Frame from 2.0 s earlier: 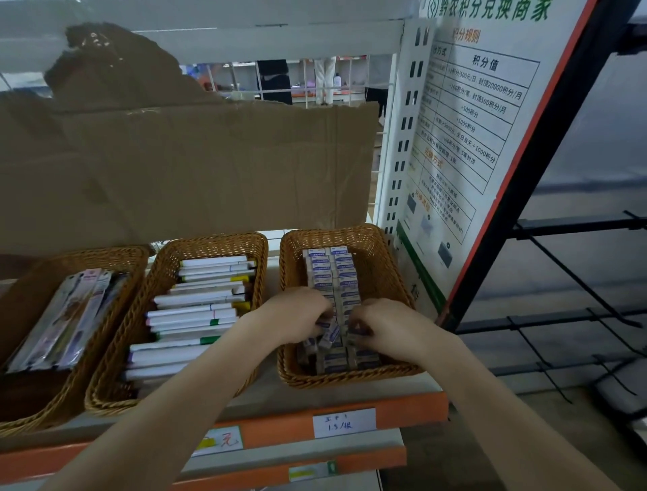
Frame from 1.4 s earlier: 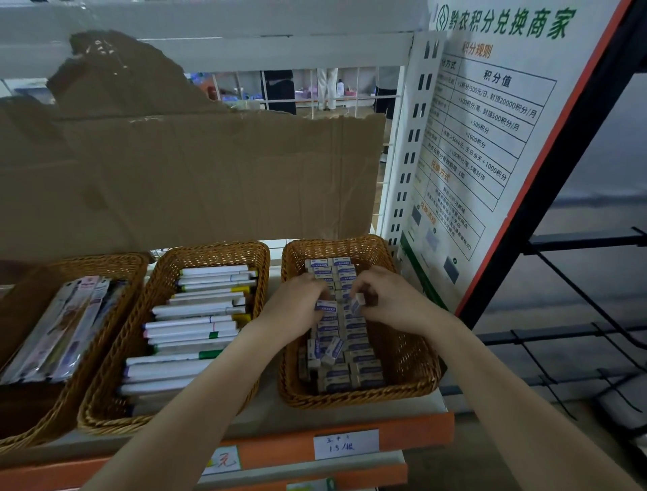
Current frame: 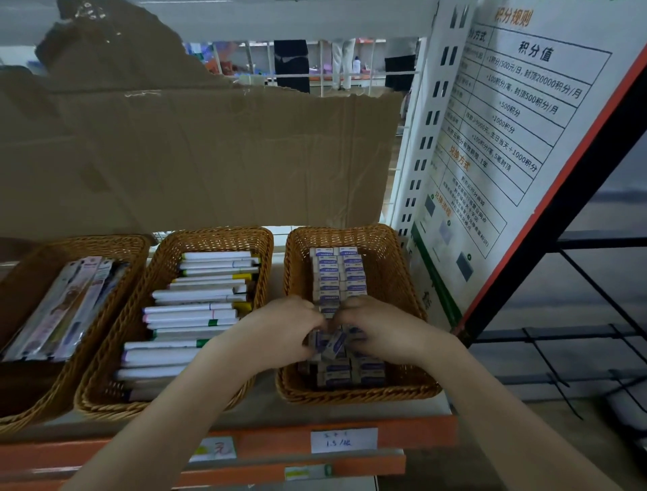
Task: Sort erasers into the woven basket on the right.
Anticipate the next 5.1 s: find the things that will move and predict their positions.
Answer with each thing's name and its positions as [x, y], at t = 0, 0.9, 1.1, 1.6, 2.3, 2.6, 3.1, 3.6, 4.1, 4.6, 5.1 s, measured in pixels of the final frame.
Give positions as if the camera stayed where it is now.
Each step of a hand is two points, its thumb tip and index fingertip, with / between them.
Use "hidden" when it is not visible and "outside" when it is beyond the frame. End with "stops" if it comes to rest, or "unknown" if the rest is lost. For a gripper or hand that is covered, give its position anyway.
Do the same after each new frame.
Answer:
small white and blue eraser: [316, 340] [334, 316] [331, 315] [330, 305] [330, 308] hidden hidden hidden hidden hidden hidden
small white and blue eraser: [337, 343] [364, 322] [364, 324] [359, 304] [358, 305] hidden hidden hidden hidden hidden hidden
small white and blue eraser: [303, 362] [303, 362] [303, 362] [303, 362] [303, 362] [303, 362] [301, 353] [297, 338] [319, 322] [357, 314] [358, 316]
left hand: [327, 342]/[333, 320] [349, 341]/[357, 303] [335, 323]/[343, 293] [329, 303]/[337, 287] [337, 304]/[330, 300] [345, 391]/[336, 393] [335, 408]/[337, 388] [338, 408]/[339, 392] [340, 403]/[337, 391] stops
right hand: [343, 335]/[322, 318] [359, 321]/[358, 306] [361, 325]/[358, 311] [356, 300]/[355, 288] [353, 303]/[352, 286] [325, 337]/[317, 322] [309, 354]/[304, 339] [295, 346]/[297, 319] [324, 327]/[305, 306] [356, 315]/[348, 300] [358, 315]/[355, 301]

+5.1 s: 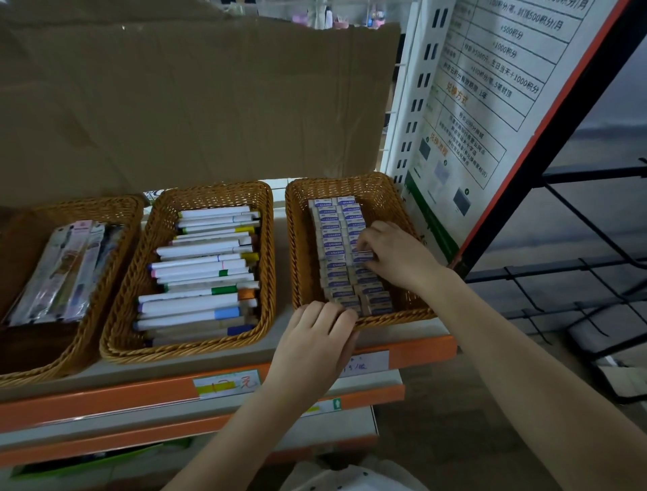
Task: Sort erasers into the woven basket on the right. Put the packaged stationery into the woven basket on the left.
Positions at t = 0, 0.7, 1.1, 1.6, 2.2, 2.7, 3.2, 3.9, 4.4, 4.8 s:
left hand: [355, 328]/[349, 318] [353, 305]/[343, 314] [271, 250]/[258, 257] outside outside outside outside outside outside outside
right hand: [362, 257]/[358, 245] [372, 271]/[368, 265] [342, 253]/[345, 258] [44, 308]/[67, 313] outside outside outside outside outside outside

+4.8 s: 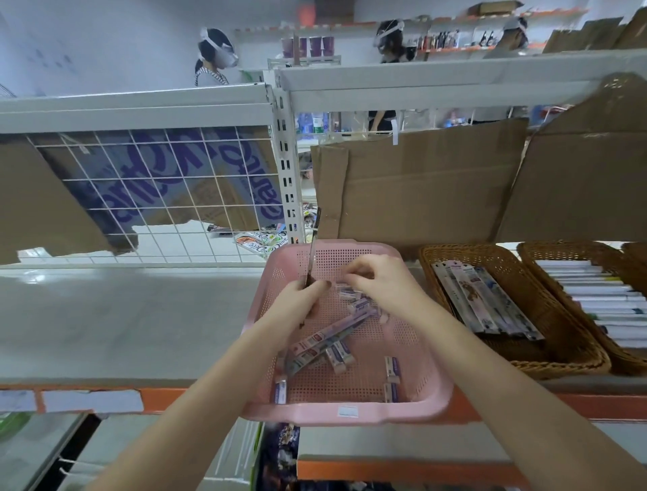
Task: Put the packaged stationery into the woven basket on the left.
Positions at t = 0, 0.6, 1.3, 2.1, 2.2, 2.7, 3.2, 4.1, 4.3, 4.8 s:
black pen refill packet: [309, 265] [304, 259] [316, 255] [318, 250] [319, 247] [306, 243] [307, 247] [309, 252] [315, 244] [405, 215]
pink pen refill packet: [332, 330] [321, 336] [333, 264] [308, 248] [308, 247] [296, 245] [295, 245] [301, 254] [310, 248] [441, 224]
light blue pen refill packet: [326, 345] [326, 345] [326, 345] [326, 345] [317, 347] [337, 279] [310, 258] [301, 255] [311, 249] [456, 226]
left hand: [329, 282]/[323, 292] [319, 278]/[313, 303] [339, 284]/[334, 288] [323, 274]/[323, 291] [322, 273]/[319, 293] [320, 267]/[319, 293] [322, 256]/[335, 277] [308, 264]/[308, 289] [313, 258]/[313, 288] [422, 239]/[424, 272]
right hand: [345, 273]/[338, 270] [344, 322]/[342, 323] [332, 285]/[332, 284] [346, 320]/[335, 316] [341, 326]/[336, 324] [340, 290]/[341, 287] [319, 291]/[320, 287] [354, 327]/[349, 324] [367, 320]/[370, 322] [486, 278]/[482, 278]

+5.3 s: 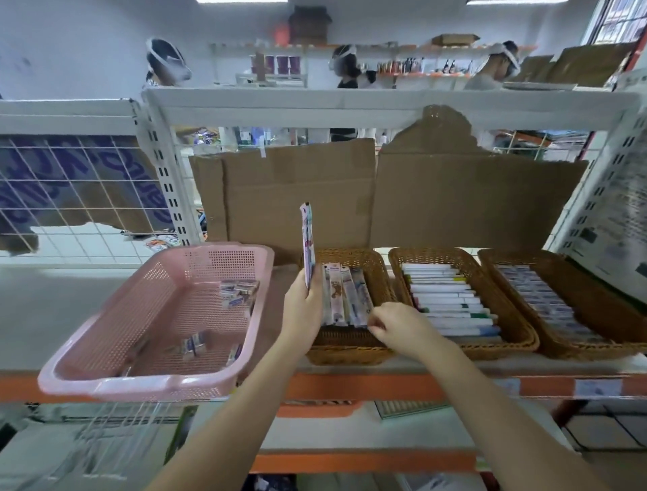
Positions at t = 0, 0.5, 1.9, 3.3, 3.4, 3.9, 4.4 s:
black pen refill packet: [310, 253] hidden [318, 259] [331, 265] [330, 266] [350, 271] [354, 292]
pink pen refill packet: [305, 255] [321, 264] [361, 260] [349, 299] stops
light blue pen refill packet: [308, 255] [331, 264] [375, 258] [363, 300] [363, 300] [363, 300] hidden
left hand: [319, 265]/[320, 289] [340, 278]/[346, 296] [319, 278]/[336, 288] [334, 279]/[346, 293] [335, 278]/[347, 291] [360, 330]/[345, 346] [357, 330]/[347, 343]
right hand: [367, 321]/[367, 322] [355, 293]/[351, 293] [365, 247]/[359, 245] [328, 267]/[323, 273] [328, 267]/[324, 273] [350, 265]/[351, 268] [361, 280]/[359, 284]

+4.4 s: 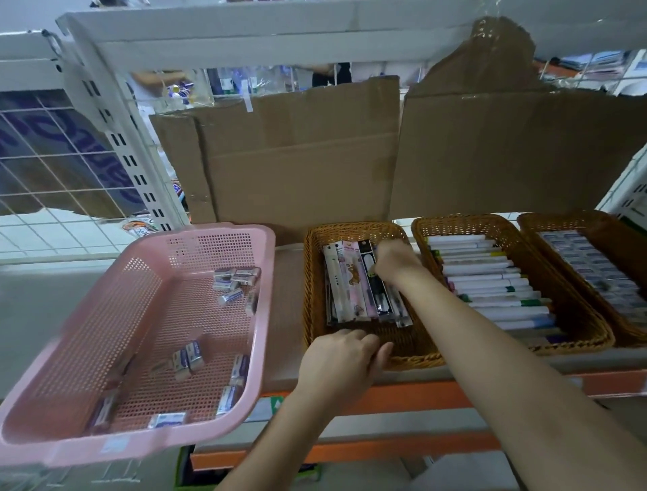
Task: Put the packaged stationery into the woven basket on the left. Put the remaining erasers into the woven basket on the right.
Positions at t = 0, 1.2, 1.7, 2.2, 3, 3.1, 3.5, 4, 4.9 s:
handful of small erasers: [187, 358] [187, 358] [187, 358] [187, 358] [186, 391] [181, 410] [192, 398] [240, 373] [231, 384]
left hand: [392, 342]/[375, 348] [214, 265]/[197, 269] [178, 312]/[169, 310] [197, 331]/[186, 329] [190, 406]/[202, 388] [187, 427]/[197, 405] [200, 410]/[205, 383] [245, 382]/[257, 339] [239, 381]/[248, 370]
right hand: [381, 261]/[380, 266] [276, 256]/[277, 245] [177, 313]/[188, 299] [150, 382]/[181, 425] [148, 388]/[179, 421] [147, 391]/[180, 419] [145, 388]/[178, 417] [146, 388]/[176, 420] [158, 396]/[181, 418]

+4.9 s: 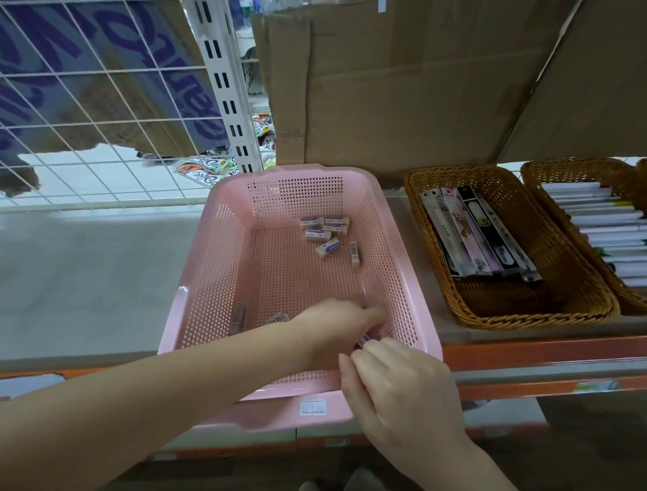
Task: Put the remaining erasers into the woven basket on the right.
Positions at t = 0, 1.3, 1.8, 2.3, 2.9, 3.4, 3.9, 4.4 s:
handful of small erasers: [364, 339] [375, 224] [613, 229] outside outside outside outside outside
left hand: [366, 336]/[376, 325] [353, 218]/[356, 219] [591, 215]/[576, 216] outside outside outside outside outside
right hand: [339, 356]/[349, 376] [460, 221]/[475, 242] outside outside outside outside outside outside

